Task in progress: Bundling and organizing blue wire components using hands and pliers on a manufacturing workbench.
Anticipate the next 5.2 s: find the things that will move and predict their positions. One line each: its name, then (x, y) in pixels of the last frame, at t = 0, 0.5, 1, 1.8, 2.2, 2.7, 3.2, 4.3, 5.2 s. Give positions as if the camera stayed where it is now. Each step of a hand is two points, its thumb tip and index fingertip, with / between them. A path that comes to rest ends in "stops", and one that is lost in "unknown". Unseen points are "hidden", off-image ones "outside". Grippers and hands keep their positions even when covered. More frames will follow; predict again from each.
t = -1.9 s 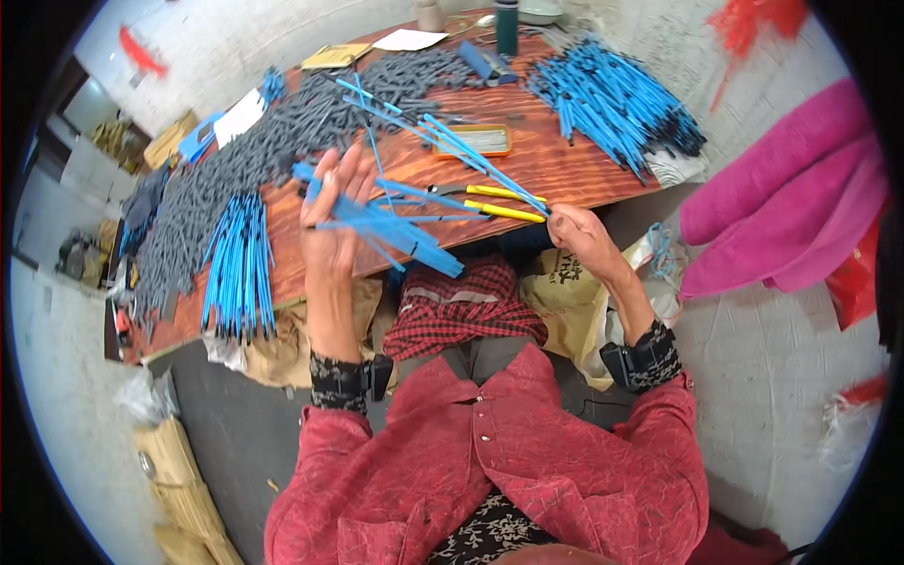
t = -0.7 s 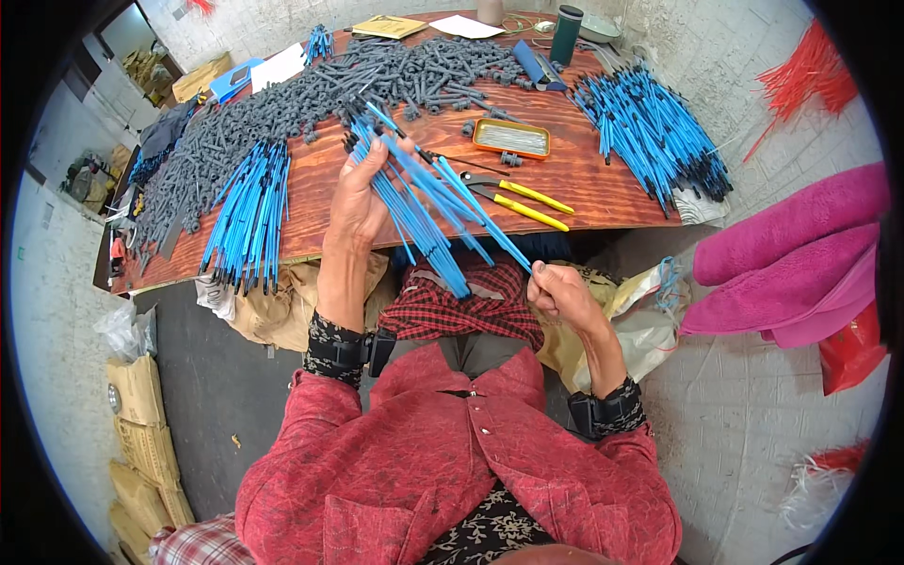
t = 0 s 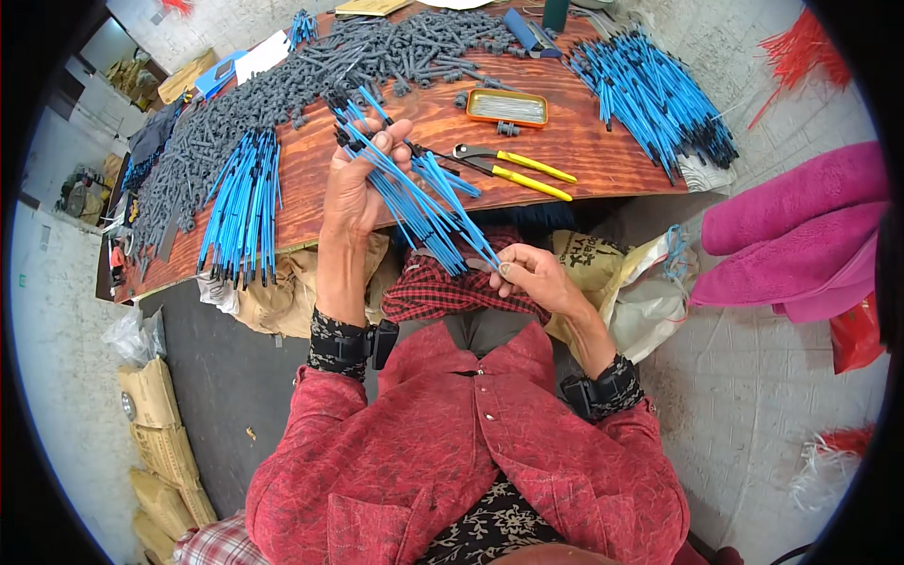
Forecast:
bundle of blue ribs with black tips: (401, 195) (407, 202) (383, 202) (430, 228) (430, 193) (433, 191) (434, 196) stops
blue hinged rib with black joints: (435, 191) (431, 201) (436, 224) hidden hidden hidden hidden hidden hidden
left hand: (379, 138)/(377, 123) (377, 155)/(389, 130) (404, 201)/(404, 191) (426, 217)/(444, 181) (446, 163)/(450, 143) (454, 170)/(460, 161) (457, 172)/(462, 158) (450, 164)/(458, 160) (428, 158)/(435, 152)
right hand: (504, 266)/(498, 275) (501, 263)/(502, 278) (477, 297)/(489, 292) (451, 298)/(431, 257) (476, 230)/(477, 230) (444, 148)/(438, 133) (439, 146)/(449, 141) (437, 138)/(447, 133) (420, 133)/(424, 105)

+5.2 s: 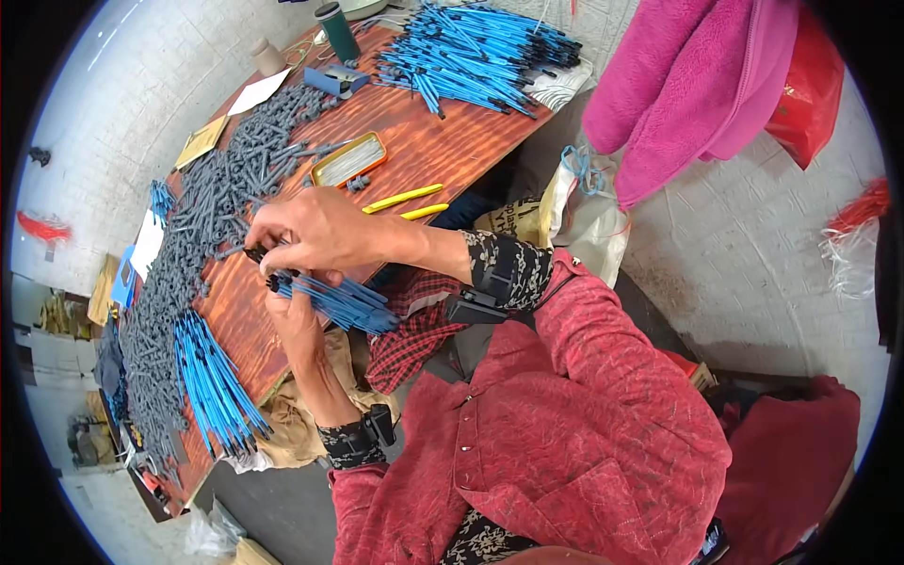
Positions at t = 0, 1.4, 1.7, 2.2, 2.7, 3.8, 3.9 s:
bundle of blue ribs with black tips: (328, 292) (321, 300) (314, 292) (307, 294) (308, 291) (304, 315) (307, 316)
blue hinged rib with black joints: hidden (381, 82) (338, 198) (332, 237) (324, 253) (349, 294) (344, 298)
left hand: (300, 268)/(305, 255) (275, 270)/(278, 262) (270, 260)/(271, 253) (269, 268)/(264, 258) (278, 271)/(259, 248) (283, 301)/(280, 285) (284, 307)/(280, 291)
right hand: (273, 262)/(261, 235) (473, 139)/(464, 155) (456, 217)/(451, 230) (441, 254)/(435, 262) (434, 261)/(436, 272) (428, 322)/(435, 312) (421, 315)/(428, 301)

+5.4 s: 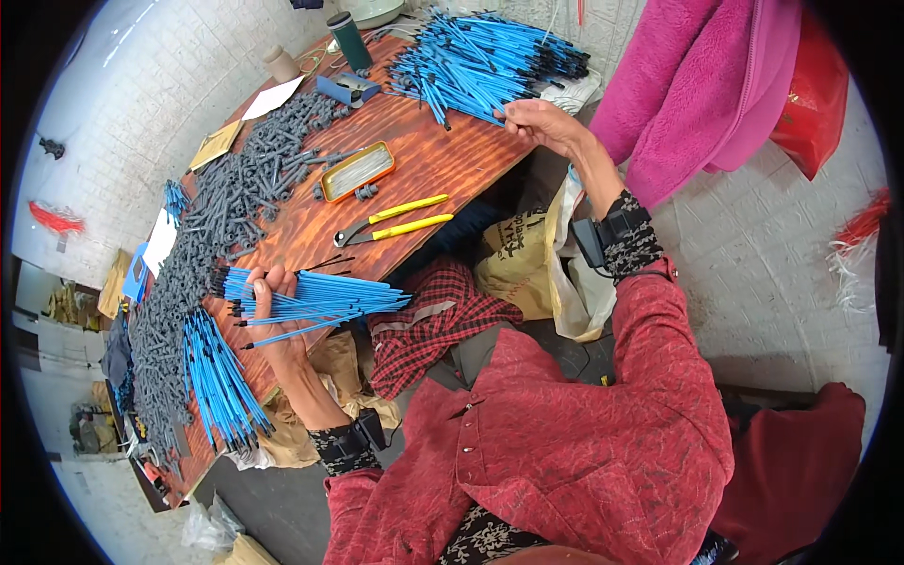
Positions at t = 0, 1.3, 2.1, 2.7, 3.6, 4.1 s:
bundle of blue ribs with black tips: (314, 295) (303, 294) (303, 297) (305, 296) (317, 306) (331, 336)
blue hinged rib with black joints: (459, 88) (328, 197) (324, 261) (323, 258) (338, 289) hidden
left hand: (255, 283)/(259, 267) (265, 277)/(264, 271) (260, 280)/(257, 270) (262, 276)/(260, 259) (286, 308)/(290, 288) (323, 345)/(324, 307)
right hand: (506, 117)/(505, 122) (445, 238)/(438, 262) (426, 271)/(425, 265) (423, 286)/(418, 284) (421, 309)/(424, 306) (374, 392)/(343, 353)

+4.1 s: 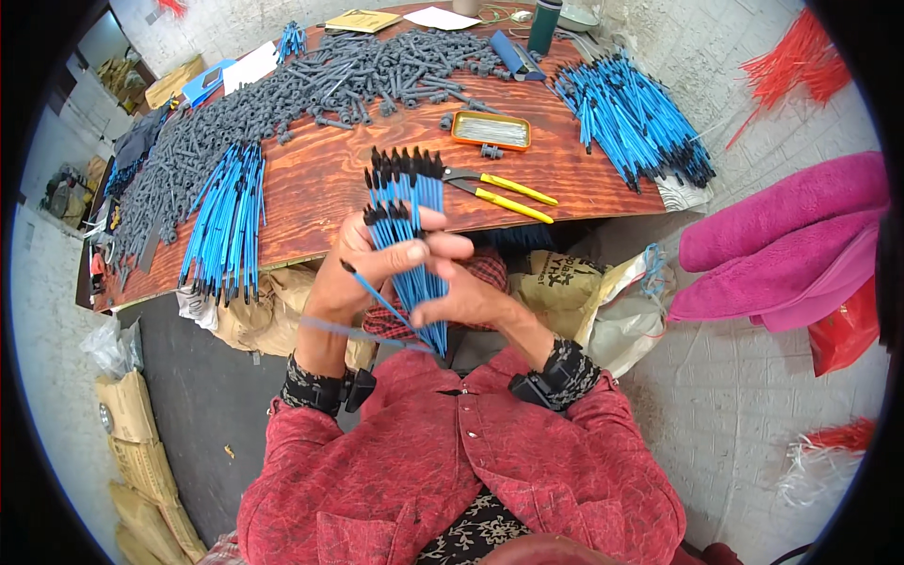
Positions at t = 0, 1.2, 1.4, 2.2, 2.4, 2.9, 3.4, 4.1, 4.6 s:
bundle of blue ribs with black tips: (412, 247) (412, 297) stops
left hand: (421, 249)/(439, 217) (423, 266)/(427, 248) (419, 264)/(421, 248) (418, 266)/(425, 256) (418, 266)/(426, 258) (416, 272)/(423, 265) (407, 265)/(416, 261) stops
right hand: (409, 323)/(394, 270) (409, 315)/(389, 315) (410, 314)/(390, 317) (429, 248)/(419, 231) (414, 241)/(409, 222) (401, 245)/(406, 245) (409, 238)/(399, 242) (399, 236)/(394, 231) (400, 240)/(391, 228)

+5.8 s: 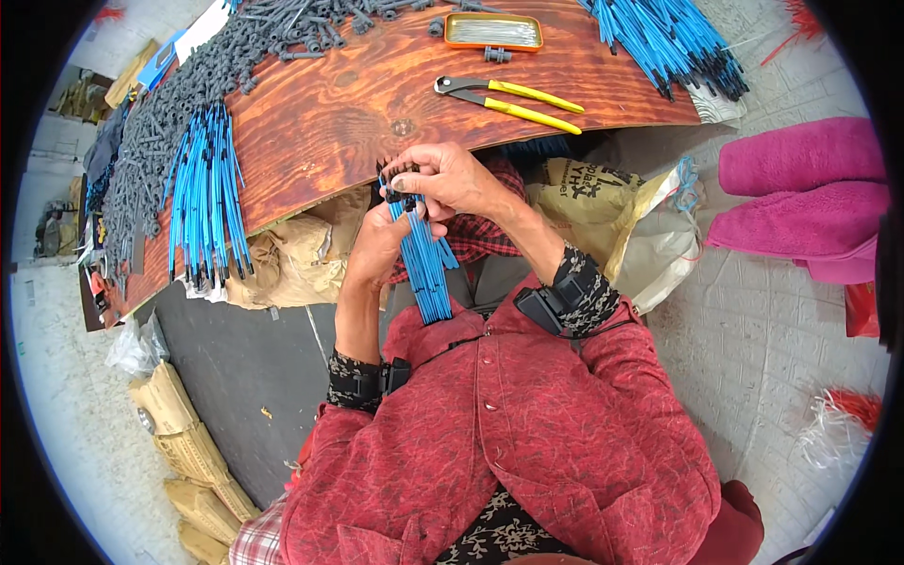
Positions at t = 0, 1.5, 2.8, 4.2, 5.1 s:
right hand: (399, 181)/(390, 175) (397, 167)/(380, 161) (409, 166)/(410, 168) (407, 171)/(402, 168) (407, 172)/(401, 171)

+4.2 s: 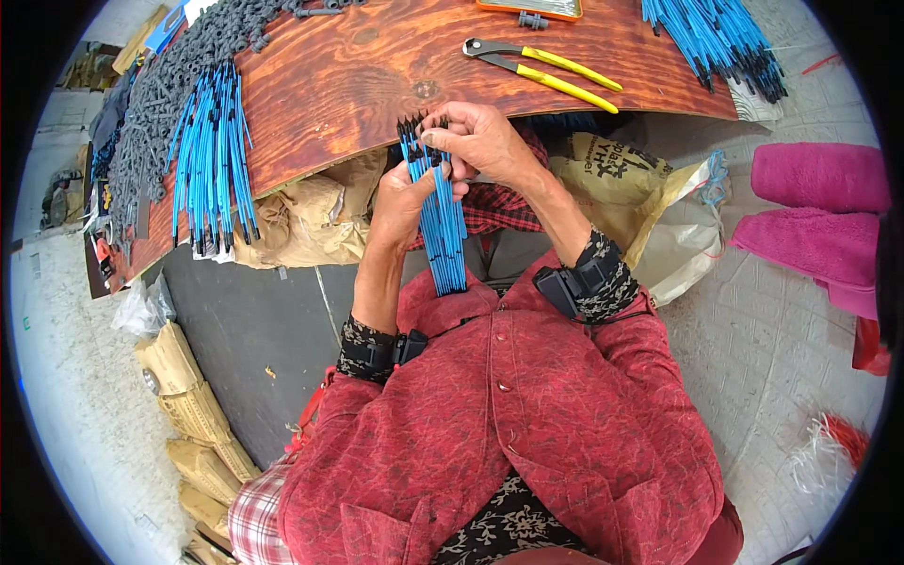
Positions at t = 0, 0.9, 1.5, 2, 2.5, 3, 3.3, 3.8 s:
right hand: (430, 136)/(425, 132) (430, 138)/(424, 135) (444, 132)/(433, 125) (553, 91)/(559, 74) (478, 125)/(468, 115) (450, 131)/(440, 115) (448, 126)/(444, 116) outside

